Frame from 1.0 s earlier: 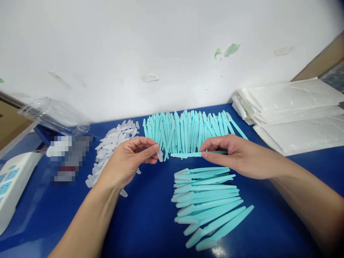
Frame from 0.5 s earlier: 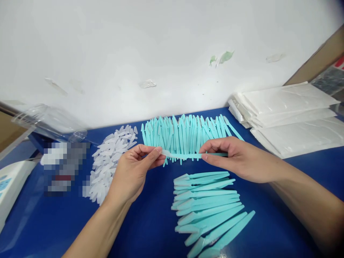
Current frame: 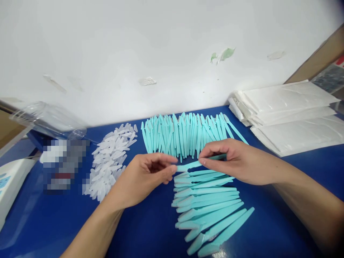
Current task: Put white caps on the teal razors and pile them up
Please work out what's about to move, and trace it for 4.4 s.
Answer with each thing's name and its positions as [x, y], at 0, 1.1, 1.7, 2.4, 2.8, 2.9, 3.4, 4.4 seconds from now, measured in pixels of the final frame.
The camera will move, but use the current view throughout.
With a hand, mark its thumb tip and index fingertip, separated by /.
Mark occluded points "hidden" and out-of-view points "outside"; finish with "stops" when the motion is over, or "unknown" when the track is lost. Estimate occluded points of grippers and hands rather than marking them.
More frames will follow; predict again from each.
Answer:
teal razor: hidden hidden [202, 161] [202, 164] [202, 163] [202, 164] [202, 169] [203, 170]
white razor cap: [135, 175] [135, 175] [135, 175] [170, 165] [170, 162] [172, 164] [180, 173] [187, 174]
left hand: [179, 168]/[177, 165] [128, 142]/[118, 154] [134, 178]/[137, 175] [165, 170]/[170, 170] [166, 168]/[167, 164] [167, 169]/[168, 165] [179, 178]/[184, 175] [185, 173]/[186, 172]
right hand: [200, 168]/[204, 172] [190, 138]/[192, 142] [207, 163]/[209, 167] [207, 164]/[213, 171] [209, 164]/[214, 171] [210, 165]/[214, 171] [205, 168]/[210, 175] [204, 169]/[207, 176]

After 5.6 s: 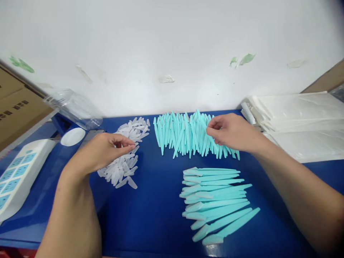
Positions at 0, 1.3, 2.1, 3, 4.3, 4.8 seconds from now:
teal razor: [206, 129] [204, 156] [205, 166] [217, 182] stops
white razor cap: hidden [161, 155] [186, 169] [201, 191] stops
left hand: [138, 144]/[134, 148] [161, 152]/[158, 154] [186, 164]/[185, 165] [158, 139]/[151, 145] unknown
right hand: [207, 133]/[210, 137] [210, 159]/[219, 164] [206, 164]/[213, 173] [196, 137]/[206, 142] [212, 164]/[215, 165] [213, 169]/[218, 170]

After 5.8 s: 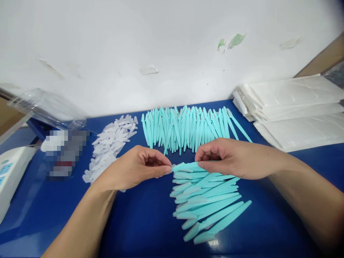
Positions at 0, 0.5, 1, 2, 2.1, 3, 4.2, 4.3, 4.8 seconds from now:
teal razor: [197, 166] [200, 168] [204, 174] hidden hidden hidden hidden hidden hidden
white razor cap: [173, 168] [182, 169] [187, 175] hidden hidden hidden hidden hidden hidden
teal razor: hidden hidden hidden [200, 143] [200, 145] [196, 157] [206, 168] [206, 172] hidden
white razor cap: hidden hidden hidden hidden hidden [136, 145] [187, 171] [190, 175] hidden
left hand: [173, 170]/[171, 172] [183, 171]/[181, 172] [186, 174]/[177, 182] [120, 151]/[118, 149] [119, 151]/[115, 151] [137, 147]/[136, 150] [186, 175]/[190, 177] [188, 177]/[191, 179] [137, 134]/[132, 141]
right hand: [198, 173]/[204, 174] [198, 173]/[209, 178] [205, 173]/[216, 177] [203, 150]/[214, 155] unknown

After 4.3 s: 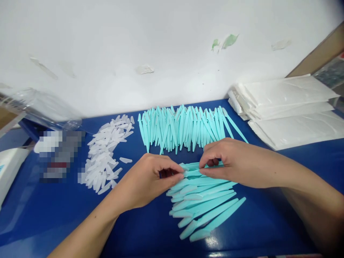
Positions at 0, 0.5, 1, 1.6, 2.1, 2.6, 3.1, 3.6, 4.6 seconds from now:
teal razor: hidden hidden [187, 122] [190, 156] [194, 160] [199, 166] hidden hidden hidden
white razor cap: [126, 160] [126, 160] [128, 160] [161, 153] [176, 161] [182, 169] hidden hidden hidden
teal razor: hidden hidden hidden hidden hidden hidden hidden [173, 126] [189, 155]
left hand: [184, 176]/[187, 178] [132, 134]/[128, 140] [130, 162]/[129, 162] [161, 156]/[159, 156] [173, 163]/[171, 164] [180, 172]/[182, 176] [171, 160]/[168, 165] [123, 143]/[124, 141] [166, 154]/[168, 156]
right hand: [202, 171]/[206, 177] [178, 130]/[190, 136] [187, 129]/[191, 132] [197, 160]/[201, 162] [198, 164]/[202, 166] [202, 167]/[205, 174] [191, 149]/[207, 158] [176, 129]/[180, 134] [195, 162]/[199, 166]

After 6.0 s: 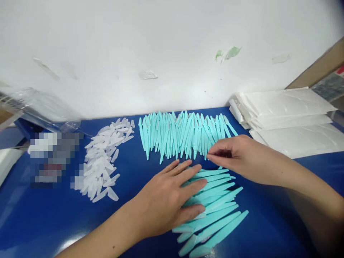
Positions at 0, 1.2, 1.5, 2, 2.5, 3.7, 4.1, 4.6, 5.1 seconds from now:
teal razor: hidden [205, 127] [192, 148] [185, 154] [190, 157] [193, 162] [196, 176] hidden hidden
white razor cap: hidden [119, 153] [125, 153] [157, 150] [174, 155] [178, 160] [182, 178] hidden hidden
left hand: [204, 211]/[207, 183] [120, 156]/[115, 159] [126, 155]/[121, 158] [158, 145]/[149, 148] [173, 153]/[164, 157] [177, 159]/[171, 171] [183, 181]/[180, 188] [155, 150]/[150, 158] [147, 148]/[145, 151]
right hand: [205, 158]/[210, 165] [200, 127]/[204, 131] [187, 156]/[190, 157] [187, 164]/[190, 169] [187, 165]/[190, 172] [191, 167]/[208, 174] [194, 176]/[208, 187] [190, 140]/[201, 147] [193, 136]/[196, 140]

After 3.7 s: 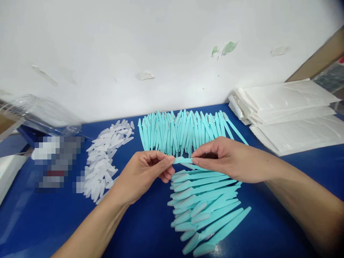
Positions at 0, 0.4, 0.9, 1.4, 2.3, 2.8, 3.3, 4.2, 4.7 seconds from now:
teal razor: [193, 161] [197, 175] hidden hidden hidden hidden hidden hidden hidden
white razor cap: [178, 160] [183, 178] hidden hidden hidden hidden hidden hidden hidden
teal razor: hidden hidden hidden hidden [200, 141] [192, 158] [192, 160] [193, 162] [183, 151]
white razor cap: hidden hidden hidden hidden hidden hidden [131, 147] [136, 153] [176, 156]
left hand: [177, 159]/[172, 170] [184, 180]/[182, 187] [155, 151]/[150, 159] [146, 149]/[145, 152] [162, 147]/[166, 143] [124, 145]/[125, 142] [131, 148]/[128, 151] [135, 153]/[141, 151] [176, 155]/[180, 156]
right hand: [191, 166]/[209, 173] [195, 175]/[210, 185] [190, 139]/[201, 145] [193, 134]/[196, 139] [197, 141]/[201, 140] [192, 165]/[196, 166] [190, 169]/[196, 169] [191, 169]/[196, 171] [178, 164]/[184, 172]

